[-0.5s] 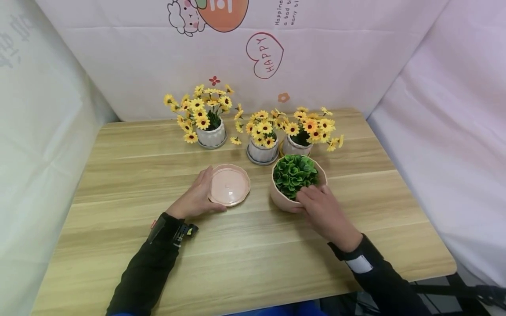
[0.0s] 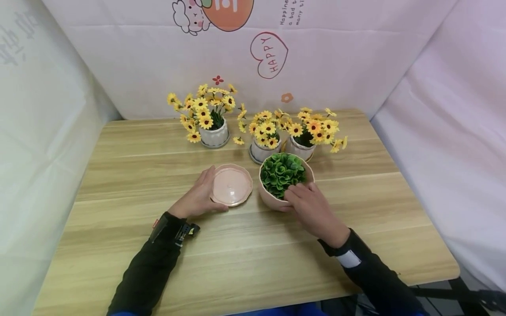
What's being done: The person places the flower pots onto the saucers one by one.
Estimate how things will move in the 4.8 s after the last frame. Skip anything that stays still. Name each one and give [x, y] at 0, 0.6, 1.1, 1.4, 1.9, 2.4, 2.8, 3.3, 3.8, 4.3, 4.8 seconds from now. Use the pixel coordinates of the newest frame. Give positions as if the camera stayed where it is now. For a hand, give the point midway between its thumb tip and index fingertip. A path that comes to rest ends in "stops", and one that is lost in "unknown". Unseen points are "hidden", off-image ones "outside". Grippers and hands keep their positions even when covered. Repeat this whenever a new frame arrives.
pink pot with green plant: [285, 182] [277, 181] [277, 181] [277, 179] [253, 173] [229, 171] stops
right hand: [290, 207] [282, 207] [281, 206] [281, 204] [262, 198] [241, 195] [239, 196] [241, 194] [258, 178] [245, 176] [245, 173]

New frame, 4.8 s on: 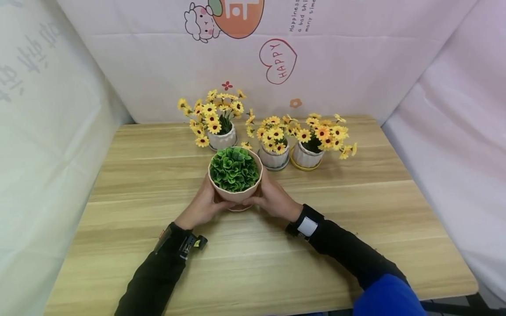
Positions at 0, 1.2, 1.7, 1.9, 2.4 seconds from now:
pink pot with green plant: [236, 175] [231, 158] [232, 152] [232, 150] hidden
pink saucer: [236, 194] [233, 178] [234, 172] [234, 170] hidden
left hand: [232, 181] [228, 164] [229, 158] [230, 156] unknown
right hand: [253, 178] [249, 164] [250, 155] [249, 153] unknown

